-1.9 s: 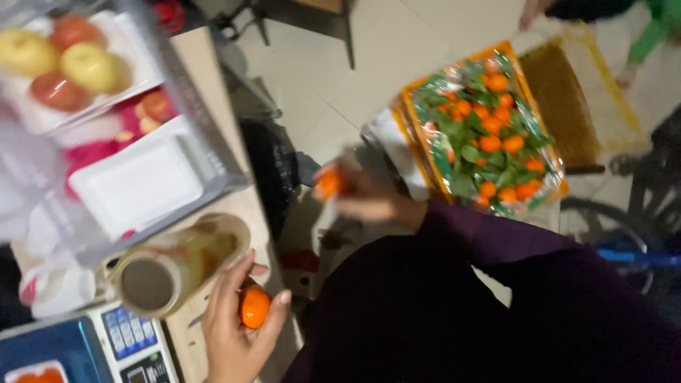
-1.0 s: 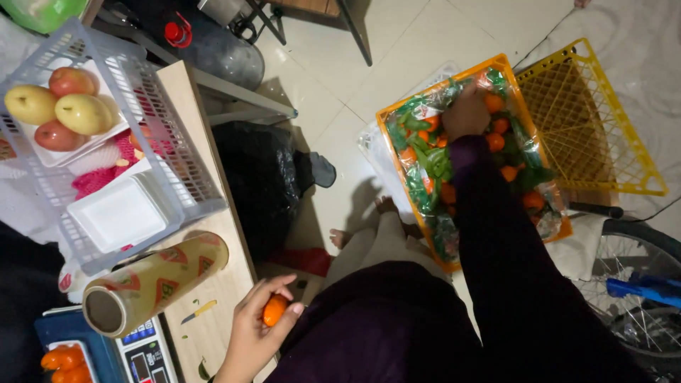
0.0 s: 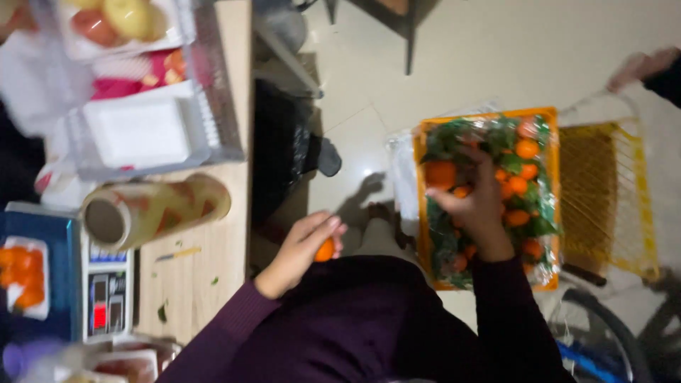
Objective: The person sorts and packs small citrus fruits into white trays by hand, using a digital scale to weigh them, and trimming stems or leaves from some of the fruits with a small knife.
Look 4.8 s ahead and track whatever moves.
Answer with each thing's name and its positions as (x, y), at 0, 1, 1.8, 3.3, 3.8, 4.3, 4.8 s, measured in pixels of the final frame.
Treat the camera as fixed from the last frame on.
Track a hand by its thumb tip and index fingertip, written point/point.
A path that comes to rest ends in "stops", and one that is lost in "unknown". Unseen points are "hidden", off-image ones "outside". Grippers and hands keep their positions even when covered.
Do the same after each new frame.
small mandarin: (325, 250) (112, 354) (101, 373) (117, 374) hidden hidden hidden
large mandarin: (439, 174) (77, 333) (69, 363) (94, 369) (92, 357) (77, 361) (71, 359)
tiny mandarin: hidden hidden (24, 358) (99, 291) (99, 291) (99, 291) hidden
small yellow-handled knife: (179, 254) (179, 254) hidden (157, 265) (107, 325) (92, 329) (94, 320)
left hand: (336, 219)/(343, 233) (70, 336)/(90, 307) (64, 368)/(66, 354) (77, 377)/(96, 358) (98, 351)/(78, 344) (90, 358)/(64, 352) (80, 359)/(60, 348)
right hand: (429, 192)/(463, 151) (70, 328)/(69, 326) (59, 355)/(48, 360) (165, 259)/(154, 261) (101, 326)/(85, 331) (83, 332)/(77, 334) (86, 323)/(83, 323)

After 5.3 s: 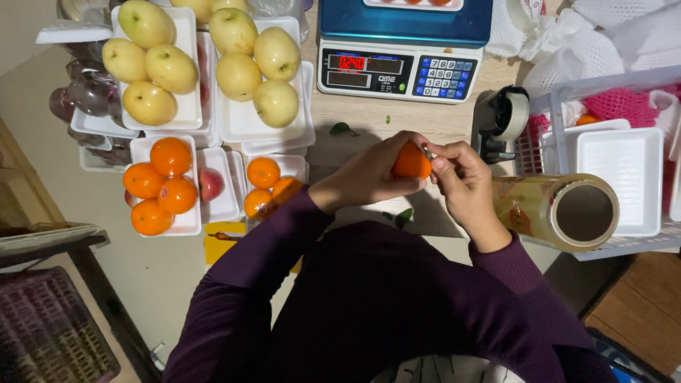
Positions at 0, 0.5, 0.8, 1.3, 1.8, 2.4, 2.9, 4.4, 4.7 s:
large mandarin: (413, 161) (403, 162) (404, 164) (408, 167) (406, 166) (399, 163) (420, 191) outside outside
small yellow-handled knife: (429, 153) (422, 155) (425, 158) (422, 157) (425, 162) (424, 161) (422, 146) (420, 171) (419, 172)
left hand: (423, 184)/(426, 147) (415, 185)/(421, 148) (419, 188)/(422, 152) (415, 191)/(422, 158) (417, 192)/(423, 155) (412, 185)/(419, 148) (424, 211)/(435, 173) unknown
right hand: (437, 155)/(431, 145) (425, 156)/(421, 143) (433, 166)/(427, 146) (430, 161)/(425, 159) (434, 162)/(427, 154) (433, 163)/(425, 153) (431, 146)/(426, 142) (421, 185)/(423, 172) (420, 182)/(422, 170)

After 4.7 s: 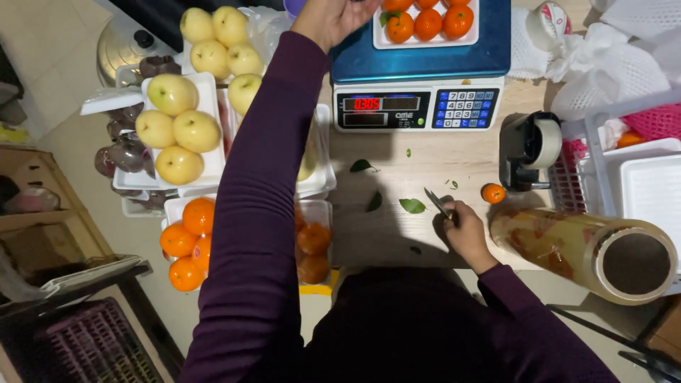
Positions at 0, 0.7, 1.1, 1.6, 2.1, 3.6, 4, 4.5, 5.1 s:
small mandarin: hidden (367, 29) (361, 39) (382, 70) (406, 110) (382, 35) outside outside (409, 15)
small yellow-handled knife: (443, 209) (440, 218) (438, 223) (442, 207) (460, 174) (400, 14) outside outside outside
left hand: outside (376, 4)/(382, 15) (371, 20)/(375, 34) (382, 53)/(413, 61) (407, 93)/(429, 97) (389, 38)/(379, 22) (405, 5)/outside (405, 40)/(382, 10) (400, 35)/outside
right hand: (445, 219)/(446, 206) (428, 254)/(416, 251) (441, 229)/(440, 221) (439, 212)/(442, 209) (467, 183)/(462, 166) (402, 25)/(402, 20) outside outside outside

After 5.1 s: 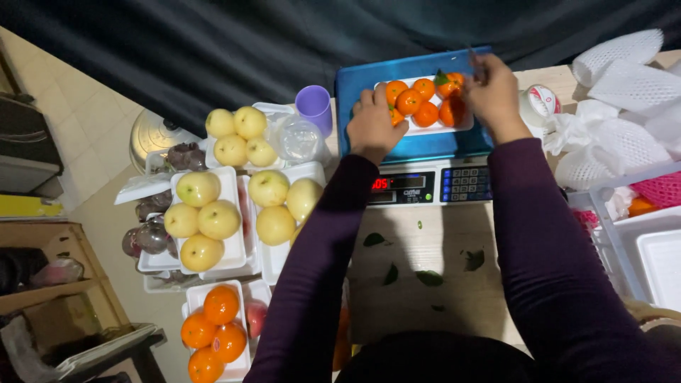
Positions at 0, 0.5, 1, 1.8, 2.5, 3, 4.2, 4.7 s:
small yellow-handled knife: (476, 66) (459, 94) (431, 112) (418, 100) (450, 95) (476, 91) hidden hidden
left hand: (406, 123)/(384, 84) (412, 115)/(411, 84) (418, 114)/(416, 86) (399, 94)/(382, 89) (387, 81)/(368, 70) (368, 81)/(365, 78) (379, 108)/(378, 104) (385, 100)/(362, 97)
right hand: (468, 80)/(470, 63) (450, 118)/(459, 86) (429, 128)/(436, 107) (411, 111)/(416, 94) (415, 90)/(424, 74) (466, 94)/(470, 90) (392, 280)/(378, 264) (455, 184)/(461, 169)

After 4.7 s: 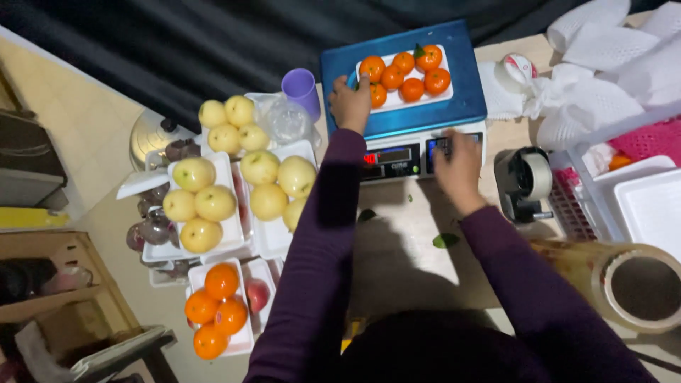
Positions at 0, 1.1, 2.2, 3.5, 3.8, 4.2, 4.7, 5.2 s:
small mandarin: (392, 78) (392, 78) (392, 78) (404, 129) (411, 219) (384, 275) (354, 269) (354, 269)
large mandarin: (371, 68) (371, 68) (371, 68) (380, 122) (392, 232) (370, 292) (368, 294) (366, 296)
white foam tray of mandarins: (404, 79) (404, 79) (404, 79) (413, 123) (407, 207) (379, 264) (366, 276) (366, 276)
left hand: (366, 76)/(344, 76) (389, 82)/(400, 60) (368, 70)/(359, 62) (355, 129)/(367, 130) (380, 240)/(386, 241) (365, 287)/(374, 289) (406, 314)/(413, 303) (438, 309)/(437, 297)
right hand: (439, 153)/(444, 138) (411, 81)/(425, 64) (421, 96)/(430, 73) (458, 82)/(452, 85) (417, 151)/(416, 161) (379, 223)/(371, 215) (557, 321)/(568, 340) outside

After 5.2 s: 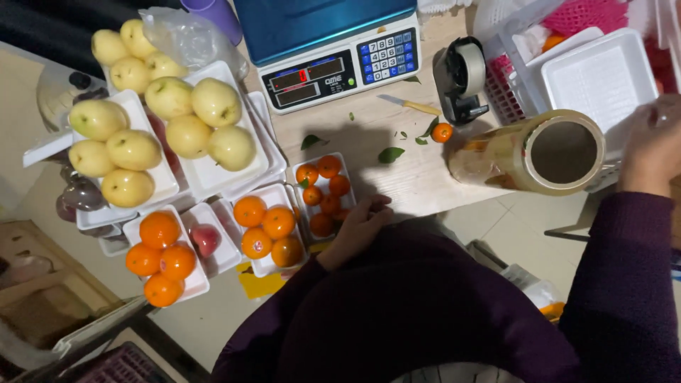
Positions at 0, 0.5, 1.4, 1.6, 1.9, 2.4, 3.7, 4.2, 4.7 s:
small yellow-handled knife: (411, 104) (411, 104) (411, 104) (411, 104) (411, 104) (411, 104) (411, 104) (411, 104) (381, 107)
empty white foam tray: hidden (576, 287) (480, 327) (480, 323) (486, 324) (507, 351) (406, 194) (400, 197) (400, 197)
mandarin with leafy stem: hidden hidden hidden hidden outside outside (512, 310) (369, 221) (327, 208)
left hand: (390, 212)/(389, 202) (441, 240)/(438, 221) (491, 319)/(479, 307) (493, 317)/(478, 303) (493, 319)/(482, 302) (514, 342)/(504, 325) (397, 188)/(388, 169) (366, 202)/(373, 207) (332, 191)/(330, 192)
right hand: (646, 106)/(652, 100) (635, 300)/(644, 286) outside (554, 364)/(559, 373) (557, 369)/outside outside (532, 303)/(517, 292) (396, 160)/(397, 154) (402, 116)/(399, 103)

